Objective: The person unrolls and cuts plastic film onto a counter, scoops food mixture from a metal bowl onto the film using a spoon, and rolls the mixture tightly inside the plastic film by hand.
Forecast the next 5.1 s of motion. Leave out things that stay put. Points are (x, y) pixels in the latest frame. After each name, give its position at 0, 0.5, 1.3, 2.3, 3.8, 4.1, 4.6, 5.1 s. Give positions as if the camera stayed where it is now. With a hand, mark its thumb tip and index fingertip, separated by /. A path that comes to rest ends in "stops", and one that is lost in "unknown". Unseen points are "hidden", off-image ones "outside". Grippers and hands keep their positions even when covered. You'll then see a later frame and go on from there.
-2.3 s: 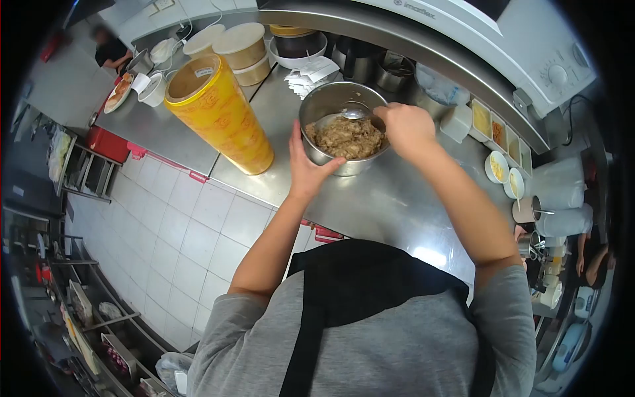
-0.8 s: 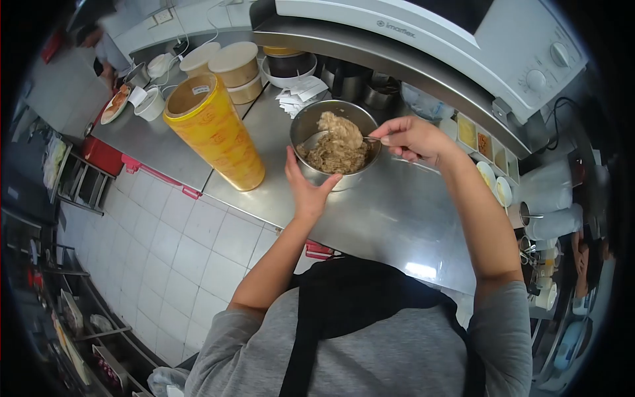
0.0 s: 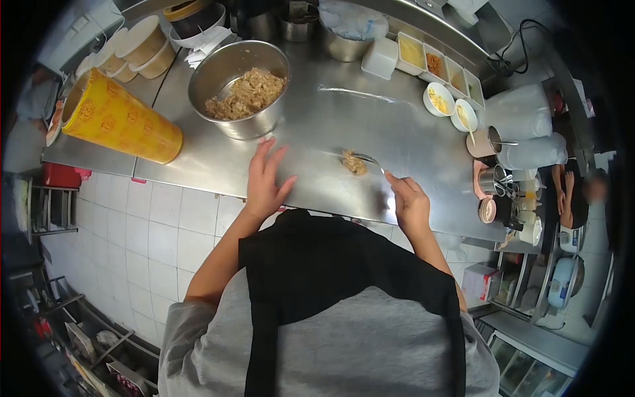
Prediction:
metal spoon: (375, 163) (392, 174) (392, 163) (400, 171) hidden hidden hidden (258, 89)
portion of brown food mixture: (354, 164) (361, 170) (364, 169) (371, 173) stops
left hand: (293, 177)/(285, 148) (301, 176)/(294, 147) (302, 174)/(292, 147) (302, 175)/(293, 145) (454, 238)/(467, 232) (471, 289)/(473, 287) (457, 290)/(463, 282) (387, 309)/(389, 295)
right hand: (397, 191)/(388, 174) (414, 198)/(404, 184) (418, 186)/(408, 175) (420, 183)/(412, 173) (423, 319)/(428, 312) (436, 341)/(439, 335) (397, 360)/(396, 361) (450, 302)/(452, 301)

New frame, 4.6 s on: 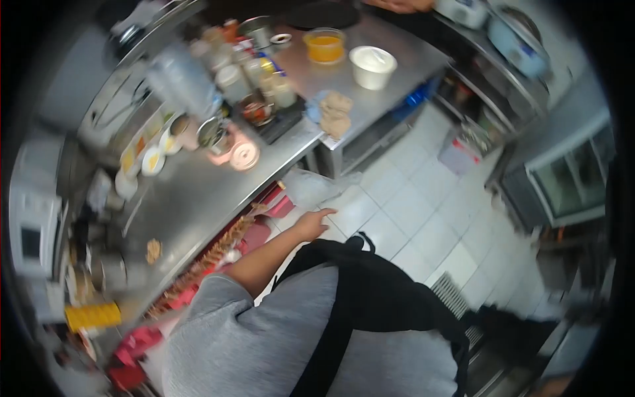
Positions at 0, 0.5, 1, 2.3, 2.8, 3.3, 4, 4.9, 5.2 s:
metal spoon: hidden (104, 266) (104, 266) (99, 281) (98, 261) (147, 250) (143, 255) (141, 260) (146, 251)
left hand: (326, 234)/(332, 217) (250, 316)/(242, 305) (183, 351)/(178, 348) (98, 301)/(107, 290) (101, 304)/(107, 291) (121, 288)/(114, 282) (128, 285)/(117, 279) stops
right hand: (411, 324)/(413, 326) (346, 247)/(350, 243) (118, 304)/(117, 303) (95, 278)/(97, 277) (95, 260)/(97, 261) (146, 254)/(143, 253) (145, 254)/(141, 255) (142, 256)/(138, 257) (147, 252)/(143, 252)

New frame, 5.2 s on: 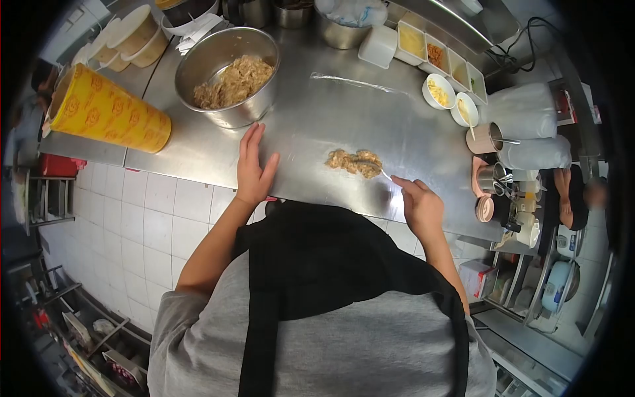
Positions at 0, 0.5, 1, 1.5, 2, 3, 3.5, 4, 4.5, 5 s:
metal spoon: (381, 171) (375, 167) (382, 174) (361, 166) (396, 164) (397, 163) (399, 183) (404, 166) (406, 179) (386, 162)
portion of brown food mixture: (353, 163) (352, 162) (351, 162) (351, 160) (355, 161) (358, 162) (364, 162) stops
right hand: (406, 194)/(396, 182) (400, 188)/(391, 177) (404, 192)/(395, 181) (390, 186)/(380, 174) (419, 191)/(413, 179) (417, 190)/(408, 179) (416, 209)/(409, 198) (419, 193)/(413, 180) (422, 203)/(416, 192) (406, 187)/(398, 175)

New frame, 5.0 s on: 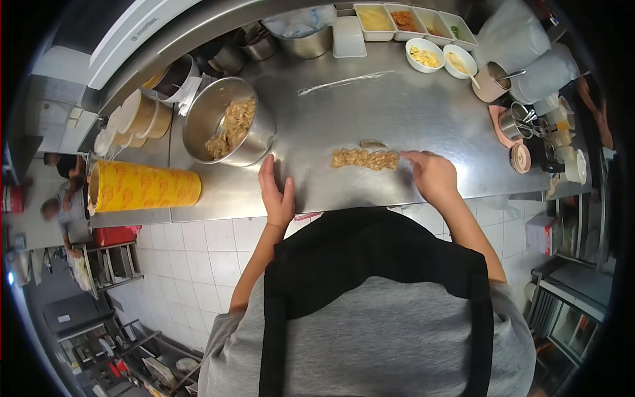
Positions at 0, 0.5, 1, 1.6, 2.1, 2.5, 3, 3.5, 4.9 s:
metal spoon: (388, 148) (364, 151) (401, 160) (396, 156) (392, 152) (407, 156) (404, 173) (380, 174) (248, 124)
right hand: (417, 165)/(405, 156) (394, 164)/(380, 156) (418, 171)/(406, 163) (417, 172)/(406, 164) (420, 169)/(408, 161) (437, 174)/(426, 165) (435, 187)/(424, 179) (408, 189)/(397, 181) (325, 151)/(331, 146)

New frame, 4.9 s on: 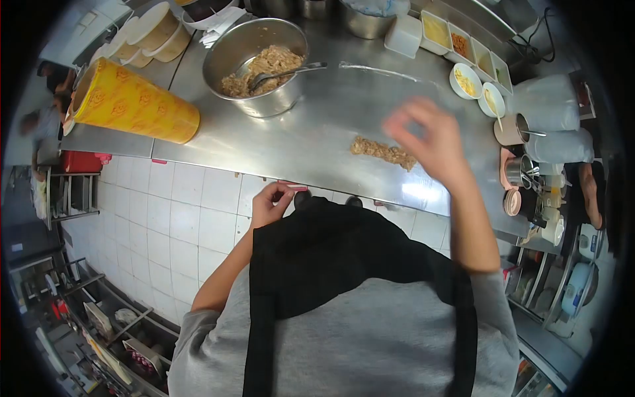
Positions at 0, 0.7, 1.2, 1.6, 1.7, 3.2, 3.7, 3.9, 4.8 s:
clear plastic film sheet: (372, 132) (372, 132) (378, 137) (376, 126) (375, 125) (381, 112) (388, 110) (384, 108) (383, 103)
portion of brown food mixture: (382, 152) (382, 152) (382, 152) (382, 152) (382, 152) (382, 152) (382, 152) (388, 134) (386, 133)
left hand: (292, 195)/(291, 185) (342, 211)/(335, 202) (329, 183)/(333, 180) (340, 114)/(338, 113) (343, 106)/(340, 105) (344, 72)/(344, 70) (370, 83)/(373, 75) (392, 142)/(395, 120) (373, 149)/(377, 124)
right hand: (386, 131)/(392, 129) (416, 227)/(412, 230) (454, 211)/(449, 223) (464, 147)/(456, 152) (456, 133)/(448, 137) (438, 96)/(439, 96) (444, 89)/(441, 83) (400, 134)/(401, 123) (408, 149)/(410, 132)

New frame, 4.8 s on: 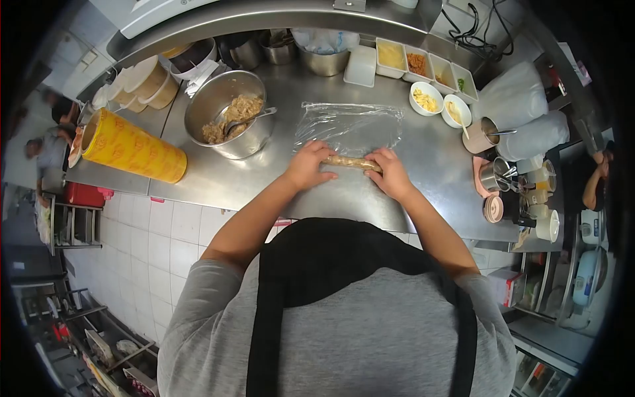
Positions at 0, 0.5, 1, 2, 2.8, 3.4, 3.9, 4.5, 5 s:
left hand: (333, 178)/(335, 155) (337, 174)/(340, 155) (347, 172)/(350, 157) (358, 176)/(364, 160) (345, 170)/(347, 156) (345, 169)/(347, 146) (347, 161)/(345, 134) (347, 159)/(349, 133) (344, 155)/(350, 142)
right hand: (367, 174)/(367, 158) (360, 172)/(360, 158) (358, 172)/(358, 158) (372, 175)/(370, 160) (355, 172)/(353, 157) (349, 182)/(350, 153) (351, 174)/(354, 146) (356, 155)/(363, 130) (361, 155)/(358, 140)

